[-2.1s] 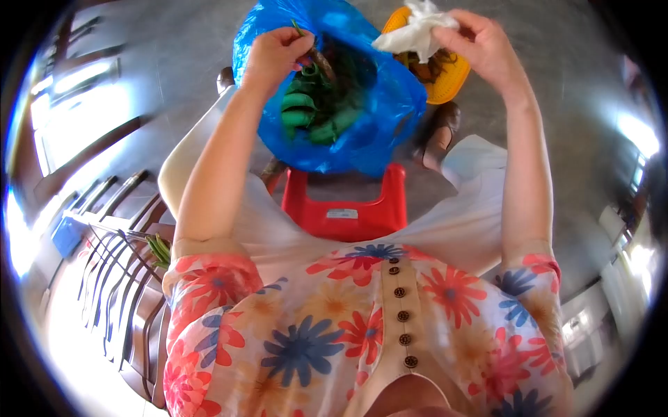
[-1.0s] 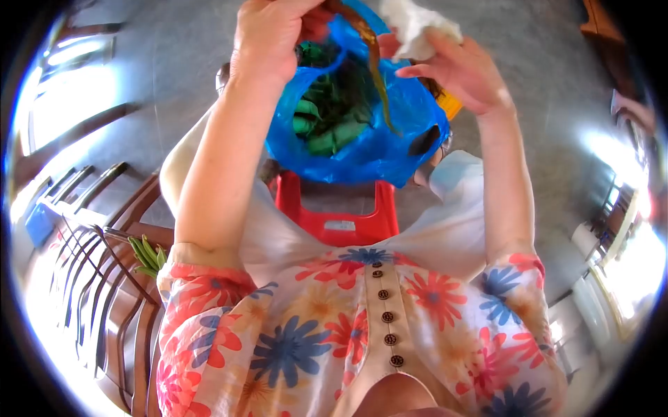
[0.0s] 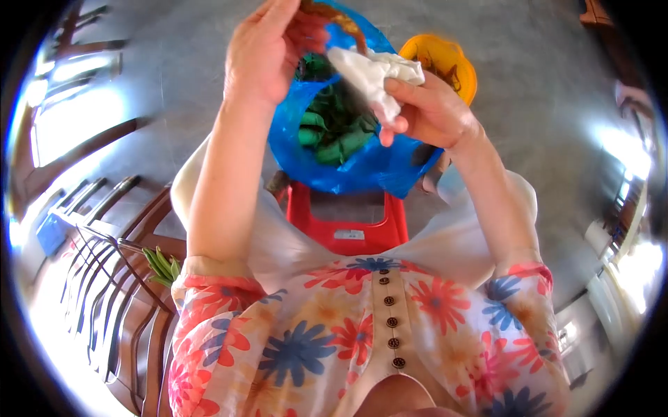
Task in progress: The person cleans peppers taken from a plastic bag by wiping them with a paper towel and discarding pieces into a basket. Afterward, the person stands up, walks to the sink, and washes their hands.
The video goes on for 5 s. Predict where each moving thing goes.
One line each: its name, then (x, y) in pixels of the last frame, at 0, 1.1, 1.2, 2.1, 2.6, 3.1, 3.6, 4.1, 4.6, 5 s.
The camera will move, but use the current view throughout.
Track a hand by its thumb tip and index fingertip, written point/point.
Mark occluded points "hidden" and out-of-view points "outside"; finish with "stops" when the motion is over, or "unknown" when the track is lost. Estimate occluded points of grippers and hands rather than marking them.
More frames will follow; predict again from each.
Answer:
white paper towel: (374, 77) (414, 54) (411, 50) (518, 69) (434, 38) (425, 26) (430, 22) (419, 14) (336, 113) (360, 101)
blue plastic bag: (347, 117) (347, 117) (347, 117) (347, 117) (347, 85) (342, 86) (345, 93) (341, 99) (328, 117) (329, 118)
wrinkled orange-brown pepper: (344, 25) outside outside (479, 48) (412, 28) (396, 26) (402, 21) (394, 19) stops
left hand: outside (351, 26)/(336, 16) (350, 34)/(334, 17) (380, 73)/(384, 51) (378, 121)/(378, 110) (376, 138)/(376, 129) (379, 151)/(379, 147) (370, 153)/(374, 147) (370, 183)/(369, 179) (372, 182)/(371, 180)
right hand: (392, 81)/(368, 84) (417, 69)/(406, 57) (413, 66)/(403, 52) (517, 63)/(510, 62) (434, 32)/(429, 34) (422, 22)/(429, 31) (426, 24)/(431, 20) (416, 8)/(414, 10) (330, 107)/(336, 106) (348, 90)/(352, 96)

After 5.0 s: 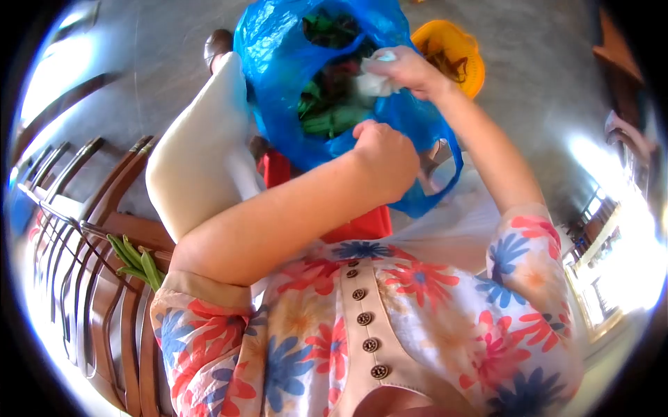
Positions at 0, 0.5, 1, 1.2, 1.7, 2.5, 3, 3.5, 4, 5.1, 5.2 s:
white paper towel: (376, 79) (455, 79) (433, 30) (417, 25) (450, 42) (474, 76) (448, 78) (451, 72) (433, 70) (461, 74) (457, 75)
blue plastic bag: (336, 92) (361, 92) stops
curved dark brown pepper: (347, 69) (424, 86) (430, 80) (433, 78) (439, 72) (458, 113) (439, 34) (420, 46) (415, 51) (433, 30) (432, 42)
left hand: (385, 175)/(382, 172) (409, 97)/(398, 84) (443, 73)/(434, 73) (432, 78)/(427, 71) (440, 85)/(438, 70) (453, 11)/(454, 22) outside (443, 21)/(438, 18) (437, 25)/(428, 21) (435, 1)/outside (451, 19)/outside
right hand: (366, 65)/(367, 71) (456, 55)/(439, 61) (451, 31)/(419, 18) (430, 27)/(402, 38) (454, 38)/(425, 43) (477, 62)/(434, 66) (441, 75)/(408, 75) (434, 68)/(406, 74) (416, 74)/(407, 78) (455, 58)/(422, 71) (452, 55)/(426, 73)

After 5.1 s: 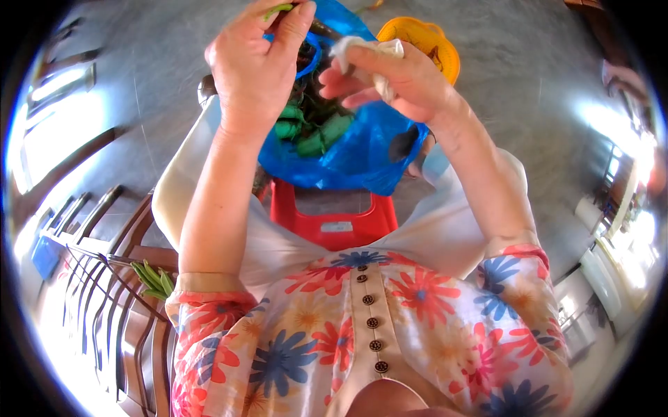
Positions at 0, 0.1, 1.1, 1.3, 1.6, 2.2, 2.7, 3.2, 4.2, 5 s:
white paper towel: (372, 58) (373, 61) (401, 43) (454, 32) (465, 46) (475, 55) (536, 62) (536, 65) (484, 67) (388, 24)
curved dark brown pepper: (326, 31) (331, 42) (355, 53) (401, 30) (433, 48) hidden hidden hidden hidden hidden
curved yellow-green and red pepper: hidden hidden hidden hidden hidden hidden (342, 56) (341, 31) (321, 0) (321, 0)
left hand: (311, 8)/outside (331, 16)/(326, 0) (333, 28)/(330, 19) (337, 23)/(340, 28) (325, 94)/(324, 84) (324, 103)/(318, 92) (360, 49)/(350, 50) (373, 13)/(367, 7) (322, 116)/(313, 108) (372, 44)/(390, 38)
right hand: (356, 47)/(339, 69) (357, 45)/(346, 70) (377, 37)/(387, 38) (416, 6)/(426, 25) (454, 47)/(461, 55) (463, 50)/(465, 56) (521, 35)/(513, 45) (523, 35)/(514, 41) (495, 43)/(470, 47) (400, 34)/(393, 23)

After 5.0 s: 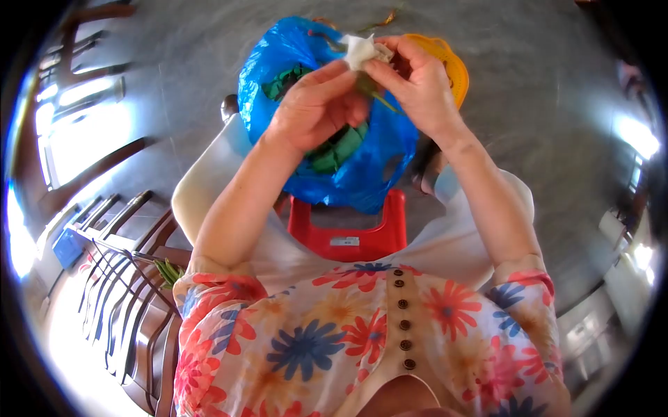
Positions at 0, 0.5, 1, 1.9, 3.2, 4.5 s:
white paper towel: (363, 51) (347, 70) (378, 75) (383, 70) (341, 82) (375, 73)
thin green pepper: (378, 96) (358, 126) hidden hidden hidden hidden
long dark red pepper with green stem: hidden hidden hidden hidden (319, 77) (303, 89)
left hand: (350, 72)/(371, 63) (359, 106)/(366, 100) (322, 136)/(325, 125) (309, 111)/(301, 112) (300, 42)/(303, 48) (281, 41)/(291, 35)
right hand: (373, 60)/(370, 48) (359, 73)/(356, 62) (391, 77)/(388, 64) (397, 73)/(393, 62) (332, 101)/(328, 107) (379, 45)/(348, 68)

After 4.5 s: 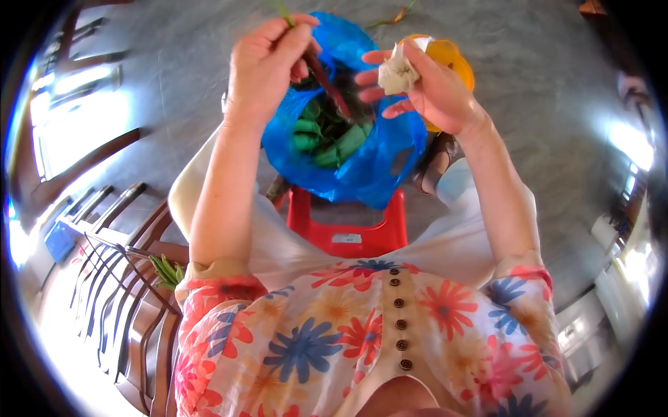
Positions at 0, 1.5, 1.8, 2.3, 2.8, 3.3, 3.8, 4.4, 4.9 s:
white paper towel: (399, 71) (352, 123) (364, 130) (369, 127) (409, 115) (380, 74) (386, 83) (431, 62) (495, 40)
long dark red pepper with green stem: (326, 81) (359, 96) (354, 96) (369, 98) (328, 70) (372, 104) (374, 101) (392, 93) (466, 84)
left hand: (309, 29)/(316, 25) (358, 60)/(357, 57) (347, 56)/(346, 56) (358, 76)/(360, 62) (307, 32)/(306, 17) (368, 86)/(378, 56) (367, 77)/(372, 44) (386, 66)/(395, 39) (455, 76)/(443, 38)
right hand: (407, 44)/(370, 64) (365, 105)/(349, 101) (365, 112)/(351, 110) (371, 113)/(367, 116) (411, 103)/(402, 100) (375, 69)/(365, 58) (378, 80)/(379, 76) (434, 41)/(414, 47) (523, 35)/(491, 22)

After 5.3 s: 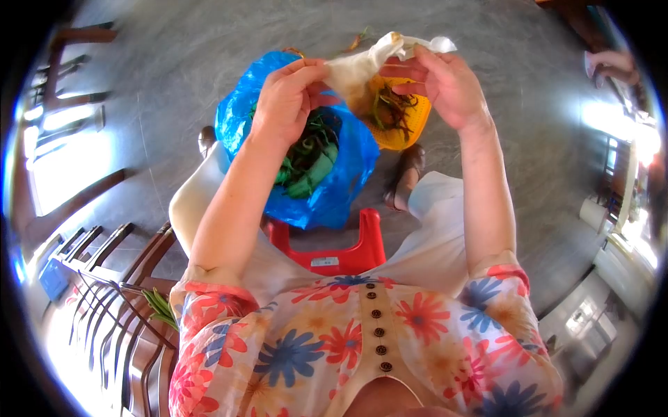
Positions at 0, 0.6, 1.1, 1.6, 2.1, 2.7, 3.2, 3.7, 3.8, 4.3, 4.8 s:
white paper towel: (376, 63) (365, 65) (359, 91) (335, 78) (337, 78) (344, 86) (358, 93) (335, 77) (322, 87) (303, 91) (369, 116)
left hand: (319, 65)/(330, 64) (295, 70)/(309, 64) (341, 103)/(345, 95) (326, 90)/(326, 86) (327, 97)/(326, 91) (306, 76)/(320, 73) (326, 93)/(341, 91) (273, 67)/(283, 54) (265, 70)/(273, 58) (280, 87)/(282, 73) (308, 137)/(323, 133)
right hand: (419, 45)/(395, 50) (410, 48)/(388, 42) (373, 78)/(351, 65) (357, 79)/(345, 80) (350, 82)/(342, 78) (417, 45)/(385, 44) (385, 50)/(371, 47) (395, 82)/(390, 81) (390, 113)/(382, 119) (369, 94)/(358, 72) (362, 91)/(358, 77)

